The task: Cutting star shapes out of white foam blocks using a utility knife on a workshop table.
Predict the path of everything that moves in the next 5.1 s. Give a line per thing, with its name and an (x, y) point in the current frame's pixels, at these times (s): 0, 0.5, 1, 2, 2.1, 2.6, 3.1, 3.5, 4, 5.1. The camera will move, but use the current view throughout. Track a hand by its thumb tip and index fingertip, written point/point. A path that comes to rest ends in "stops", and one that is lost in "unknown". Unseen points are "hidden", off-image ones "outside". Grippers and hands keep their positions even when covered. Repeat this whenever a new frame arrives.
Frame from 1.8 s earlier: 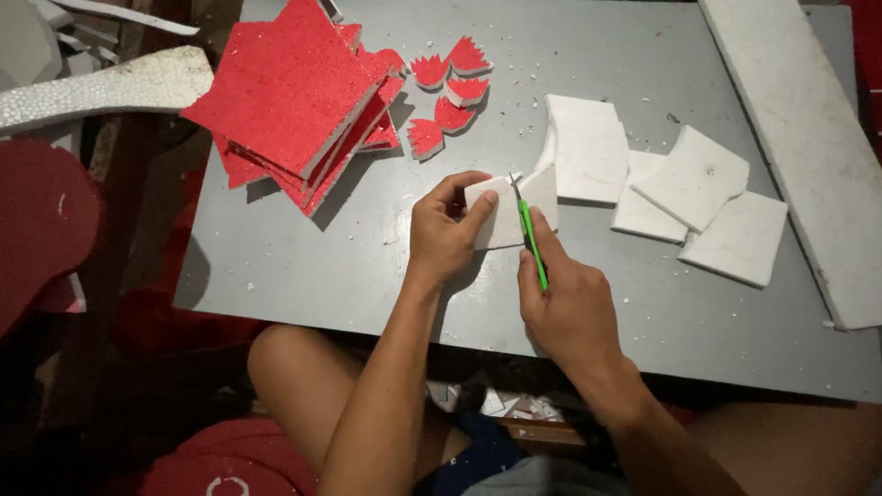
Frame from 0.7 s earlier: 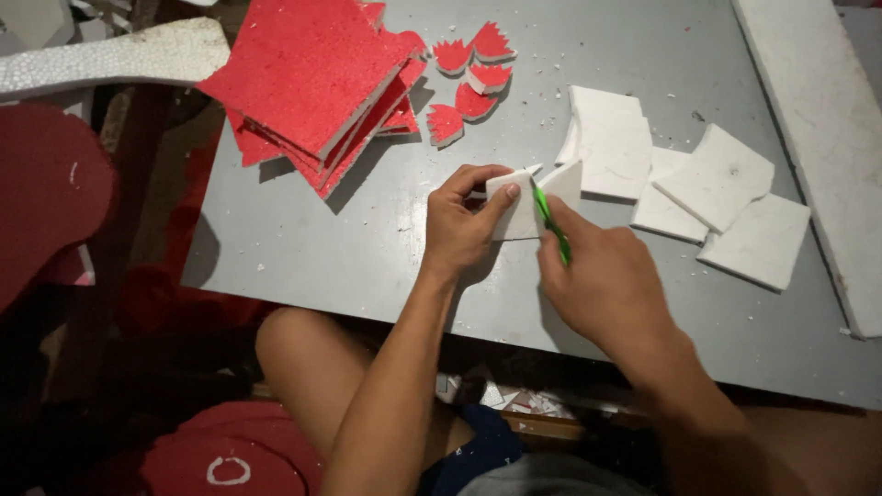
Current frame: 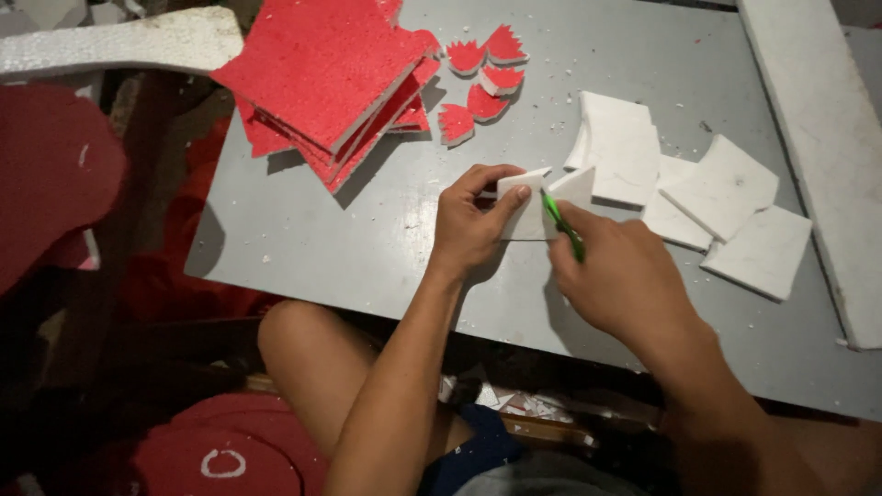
green utility knife: (561, 220) (565, 219) (573, 241) (550, 212) (551, 211) (539, 192) (537, 190) (537, 176) (541, 177) (551, 202)
white foam piece with pointed notches: (535, 208) (538, 201) (538, 210) (523, 218) (524, 219) (522, 220) (522, 217) (516, 192) stops
left hand: (531, 191)/(524, 174) (524, 191)/(510, 166) (521, 180)/(510, 164) (518, 179)/(508, 165) (518, 180)/(510, 166) (519, 181)/(510, 169) (515, 181)/(504, 167) (521, 177)/(501, 157) (513, 176)/(503, 163) (514, 177)/(504, 165)
right hand: (560, 234)/(558, 213) (567, 235)/(568, 204) (571, 259)/(563, 209) (560, 246)/(548, 202) (563, 246)/(551, 202) (552, 230)/(544, 190) (552, 229)/(543, 193) (554, 215)/(542, 178) (560, 223)/(549, 177) (569, 234)/(553, 196)

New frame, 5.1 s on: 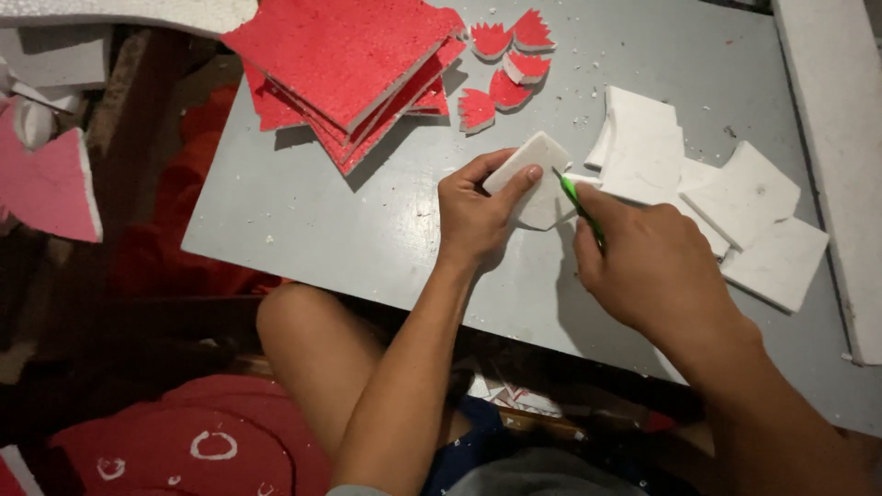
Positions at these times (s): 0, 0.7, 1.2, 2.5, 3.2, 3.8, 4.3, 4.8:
green utility knife: (575, 197) (574, 188) (587, 215) (627, 189) (594, 207) (589, 208) (595, 201) (595, 204)
white foam piece with pointed notches: (537, 185) (540, 184) (547, 188) (558, 192) (548, 200) stops
left hand: (538, 169)/(526, 155) (543, 171)/(527, 153) (545, 173)/(529, 157) (525, 181)/(506, 132) (560, 192)/(536, 158) (560, 193)/(538, 163) (560, 194)/(539, 167) (563, 195)/(541, 172)
right hand: (592, 231)/(576, 191) (580, 213)/(581, 225) (593, 247)/(592, 223) (591, 204)/(594, 197) (588, 228)/(590, 195) (583, 225)/(591, 202) (595, 225)/(599, 207) (594, 223)/(597, 206)

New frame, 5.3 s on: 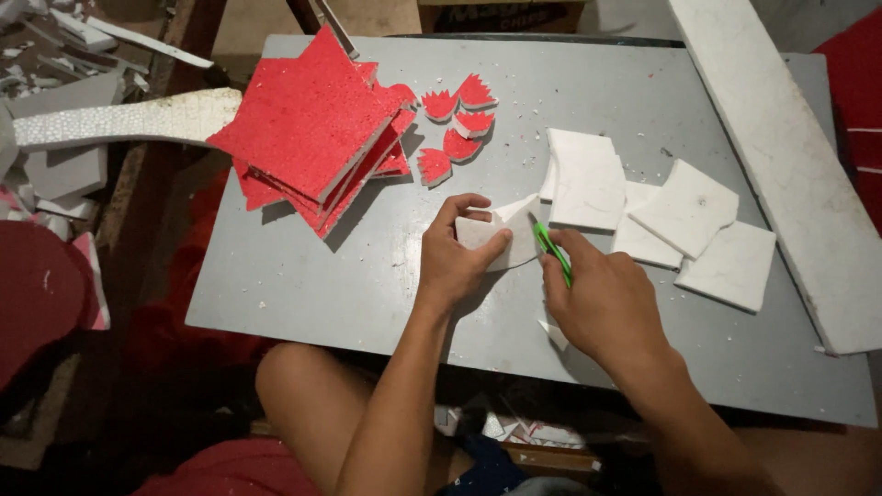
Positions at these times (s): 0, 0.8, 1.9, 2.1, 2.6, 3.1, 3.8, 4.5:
green utility knife: (549, 244) (542, 244) (583, 225) (568, 206) (588, 203) (576, 258) (560, 247) (562, 227)
white foam piece with pointed notches: (507, 238) (504, 237) (506, 231) (506, 226) (514, 225) (510, 225) (509, 220) (514, 213)
left hand: (509, 239)/(484, 204) (508, 236)/(489, 208) (498, 227)/(469, 183) (496, 224)/(472, 185) (511, 227)/(497, 207) (498, 220)/(492, 204) (508, 233)/(498, 200) (521, 224)/(499, 193)
right hand: (552, 261)/(555, 246) (545, 253)/(547, 241) (578, 247)/(570, 233) (560, 227)/(553, 224) (584, 223)/(572, 209) (576, 270)/(564, 244) (565, 255)/(554, 233) (567, 247)/(556, 223)

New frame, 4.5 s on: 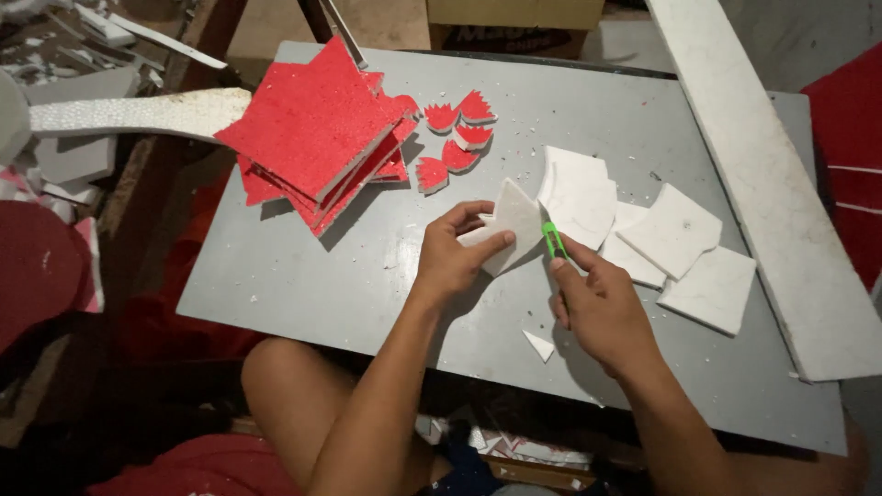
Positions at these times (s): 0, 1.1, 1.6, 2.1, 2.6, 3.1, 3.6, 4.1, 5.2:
green utility knife: (554, 244) (553, 252) (541, 238) (533, 240) (527, 250) (603, 219) (596, 227) (574, 260) (554, 266)
small white foam offcut: hidden hidden hidden hidden hidden hidden (480, 268) (506, 215) (506, 215)
left hand: (515, 238)/(496, 207) (514, 243)/(500, 225) (515, 243)/(505, 225) (511, 242)/(498, 224) (514, 235)/(502, 220) (512, 239)/(472, 214) (489, 231)/(471, 223) (509, 244)/(473, 195) (516, 240)/(502, 226)
right hand: (558, 263)/(548, 240) (558, 265)/(549, 244) (541, 249)/(535, 231) (531, 261)/(528, 241) (529, 269)/(523, 251) (570, 237)/(575, 216) (557, 241)/(564, 251) (585, 286)/(575, 258) (555, 267)/(538, 253)

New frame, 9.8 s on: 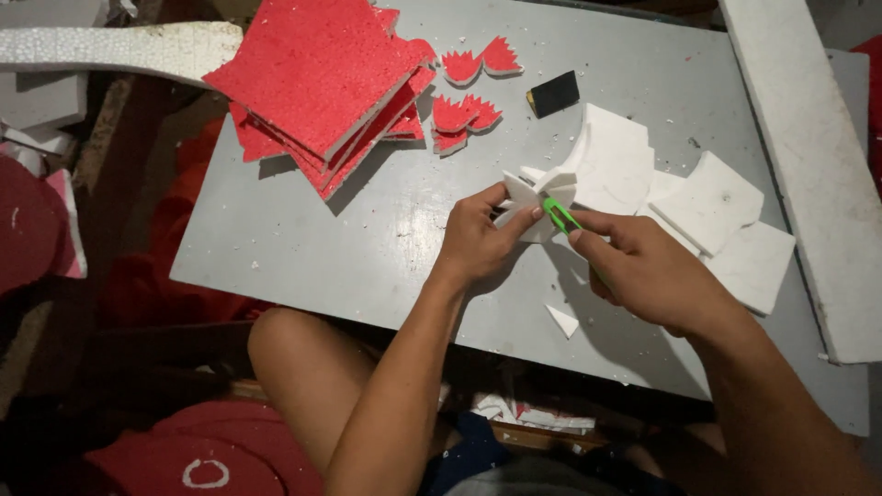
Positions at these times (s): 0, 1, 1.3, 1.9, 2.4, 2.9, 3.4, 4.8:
green utility knife: (566, 225) (597, 210) (694, 203) (715, 227) (619, 225) (612, 223) (716, 206) (591, 191)
white foam piece with pointed notches: (536, 204) (544, 226) (625, 198) (641, 212) (573, 197) (551, 203) (647, 174) (521, 177)
small white foam offcut: (532, 174) (532, 174) (545, 176) (548, 200) hidden hidden hidden hidden
left hand: (540, 211)/(534, 196) (547, 231)/(502, 201) (527, 182)/(486, 209) (551, 209)/(537, 192) (601, 314)/(574, 190) (596, 304)/(562, 216) (600, 314)/(556, 204) (537, 196)/(506, 151)
right hand: (574, 230)/(552, 218) (560, 224)/(562, 235) (651, 207)/(651, 232) (668, 225)/(669, 241) (611, 205)/(603, 197) (582, 213)/(585, 185) (691, 192)/(684, 191) (588, 209)/(575, 191)

